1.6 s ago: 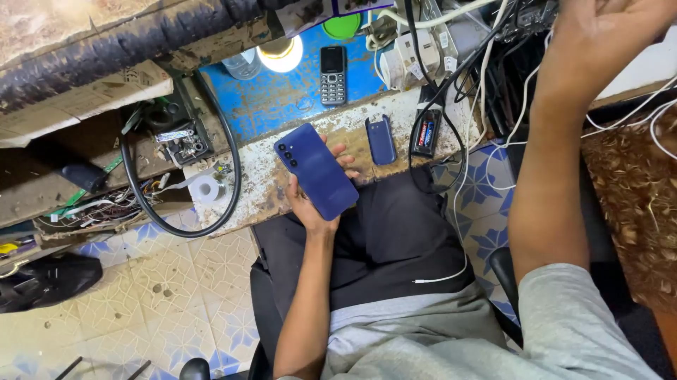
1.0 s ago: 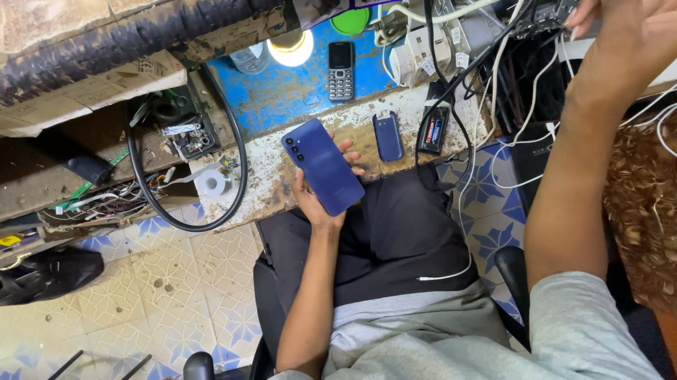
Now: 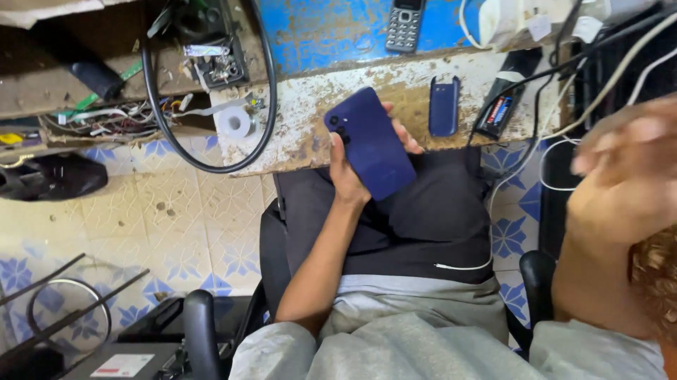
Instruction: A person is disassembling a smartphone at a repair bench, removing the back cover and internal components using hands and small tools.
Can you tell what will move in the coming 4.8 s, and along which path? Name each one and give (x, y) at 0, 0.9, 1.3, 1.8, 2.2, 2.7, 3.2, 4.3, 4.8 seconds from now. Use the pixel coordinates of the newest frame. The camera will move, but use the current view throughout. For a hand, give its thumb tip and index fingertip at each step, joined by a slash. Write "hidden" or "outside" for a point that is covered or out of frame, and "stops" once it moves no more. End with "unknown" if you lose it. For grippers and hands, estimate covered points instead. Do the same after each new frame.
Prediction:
blue smartphone: (370, 144) (416, 198) (415, 199) (397, 167) stops
thin metal pry tool: hidden (427, 137) (424, 136) (414, 123) (428, 124) (418, 116) (433, 124) (420, 115) (418, 114)
left hand: (333, 136)/(390, 107) (372, 195)/(421, 178) (374, 199)/(417, 179) (382, 177)/(421, 148) (375, 167)/(431, 155) (384, 164)/(421, 148) (382, 153)/(431, 155) (366, 156)/(426, 154) (377, 160)/(418, 153)
right hand: (650, 134)/(638, 122) (440, 144)/(440, 137) (436, 141)/(436, 136) (428, 129)/(423, 127) (436, 124)/(437, 124) (438, 127)/(424, 122) (442, 122)/(438, 123) (429, 118)/(426, 117) (424, 117)/(423, 120)

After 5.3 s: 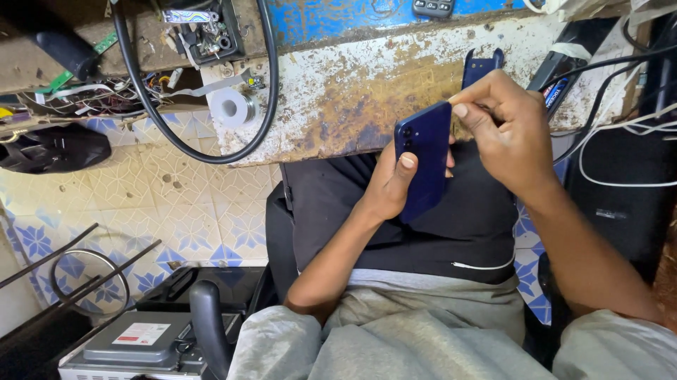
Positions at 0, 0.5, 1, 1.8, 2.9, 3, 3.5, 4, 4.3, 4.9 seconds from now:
blue smartphone: (424, 160) (421, 156) (379, 142) (360, 155) (446, 202) (453, 210) (448, 204) (440, 190) (437, 174) (438, 169)
thin metal pry tool: (450, 101) (446, 97) (448, 131) (439, 171) (476, 154) (482, 150) (485, 149) (473, 141) (459, 131) (458, 126)
left hand: (412, 154)/(452, 143) (403, 143)/(452, 133) (323, 128)/(387, 84) (291, 168)/(342, 99) (392, 193)/(451, 183) (398, 200)/(449, 193) (397, 194)/(451, 184) (404, 188)/(465, 139) (414, 183)/(447, 134) (420, 172)/(447, 130)
right hand: (456, 99)/(449, 101) (454, 101)/(448, 96) (464, 146)/(456, 123) (457, 177)/(448, 172) (489, 163)/(486, 146) (491, 167)/(493, 145) (500, 160)/(504, 150) (487, 153)/(485, 145) (472, 140)/(470, 136) (467, 126)/(465, 131)

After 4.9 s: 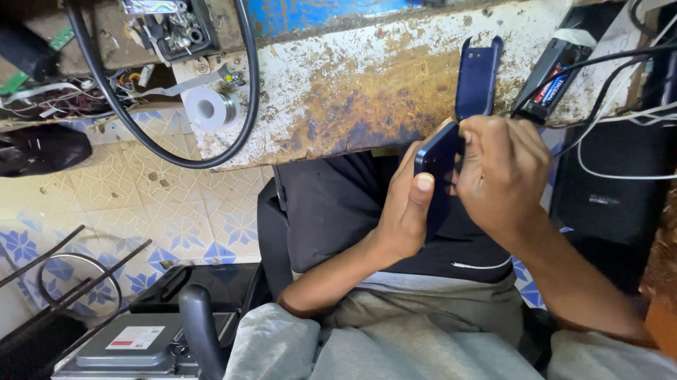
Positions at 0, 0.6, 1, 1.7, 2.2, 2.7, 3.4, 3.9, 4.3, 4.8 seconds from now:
blue smartphone: (439, 174) (434, 185) (431, 179) (435, 186) (434, 188) (439, 182) (440, 187) (443, 193) (448, 201) (431, 178)
thin metal pry tool: (459, 125) (470, 116) (466, 111) (472, 120) (474, 122) (471, 120) (474, 125) (486, 134) (480, 139) (471, 119)
left hand: (420, 180)/(447, 129) (423, 155)/(456, 173) (426, 148)/(451, 164) (423, 150)/(470, 172) (411, 139)/(480, 159) (425, 162)/(466, 164) (422, 145)/(481, 163) (419, 147)/(491, 172) (429, 156)/(495, 185) (413, 141)/(467, 158)
right hand: (468, 125)/(466, 131) (485, 113)/(474, 105) (477, 115)/(472, 110) (484, 115)/(474, 110) (483, 118)/(475, 114) (479, 123)/(477, 114) (483, 123)/(480, 114) (492, 135)/(491, 130) (492, 138)/(485, 137) (479, 123)/(478, 111)

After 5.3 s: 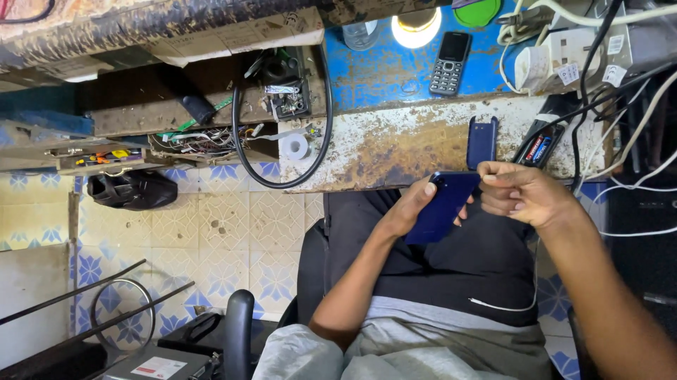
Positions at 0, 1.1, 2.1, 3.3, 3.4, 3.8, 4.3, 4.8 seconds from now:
blue smartphone: (442, 206) (409, 182) (420, 181) (392, 179) (391, 179) (392, 179) (400, 183) (404, 185)
thin metal pry tool: (479, 175) (424, 124) (432, 132) hidden hidden hidden hidden (419, 143)
left hand: (436, 186)/(470, 186) (373, 156)/(436, 160) (397, 178)/(413, 159) (345, 168)/(409, 151) (345, 168)/(409, 150) (346, 167)/(413, 153) (357, 171)/(426, 158) (379, 172)/(424, 164)
right hand: (488, 183)/(486, 180) (438, 133)/(425, 124) (432, 146)/(428, 139) (433, 132)/(431, 131) (432, 134)/(431, 133) (439, 137)/(438, 135) (433, 144)/(417, 139) (428, 146)/(423, 141)

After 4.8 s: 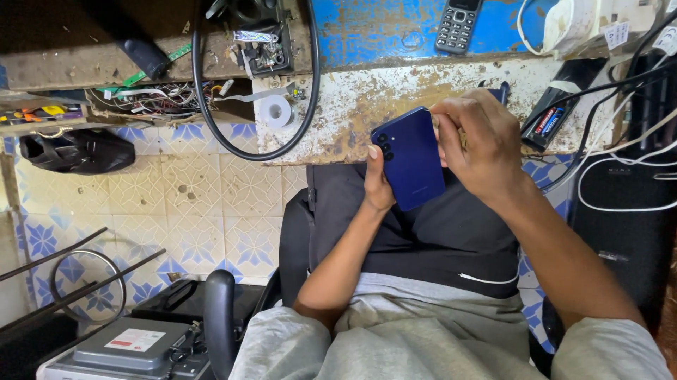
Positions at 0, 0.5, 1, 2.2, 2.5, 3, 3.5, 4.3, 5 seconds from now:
blue smartphone: (409, 158) (422, 166) (419, 165) (427, 164) (429, 167) (420, 163) (420, 168) (424, 161) (434, 166)
thin metal pry tool: (428, 109) (447, 108) (440, 117) (449, 117) (458, 121) (448, 116) (447, 122) (449, 117) (460, 129)
left hand: (382, 144)/(433, 134) (389, 155)/(428, 141) (385, 152)/(426, 143) (406, 143)/(456, 149) (406, 135)/(463, 143) (396, 127)/(452, 136) (400, 125)/(450, 133) (399, 133)/(453, 139) (418, 147)/(455, 150)
right hand: (439, 112)/(434, 106) (459, 107)/(451, 103) (453, 121)/(446, 117) (455, 118)/(453, 111) (462, 122)/(461, 116) (453, 117)/(451, 109) (454, 119)/(450, 118) (453, 118)/(444, 112) (474, 128)/(458, 123)

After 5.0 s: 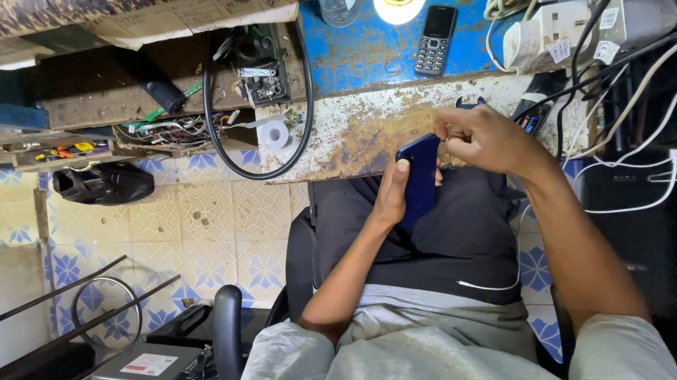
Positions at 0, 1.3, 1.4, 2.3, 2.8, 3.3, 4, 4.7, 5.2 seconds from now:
blue smartphone: (420, 177) (421, 182) (422, 182) (415, 167) (396, 169) (399, 178) (402, 183) (407, 189) (404, 191)
thin metal pry tool: (442, 144) (448, 152) (447, 153) hidden hidden hidden (425, 120) stops
left hand: (402, 160)/(439, 163) (411, 161)/(445, 162) (412, 161)/(444, 162) (417, 188)/(418, 128) (394, 171)/(396, 126) (380, 160)/(399, 130) (373, 156)/(403, 132) (382, 153)/(407, 131) (382, 154)/(411, 135)
right hand: (455, 141)/(440, 138) (452, 149)/(425, 141) (452, 150)/(423, 143) (435, 120)/(423, 111) (407, 140)/(402, 124) (400, 161)/(412, 143) (404, 152)/(412, 151) (407, 159)/(413, 151) (400, 160)/(400, 156)

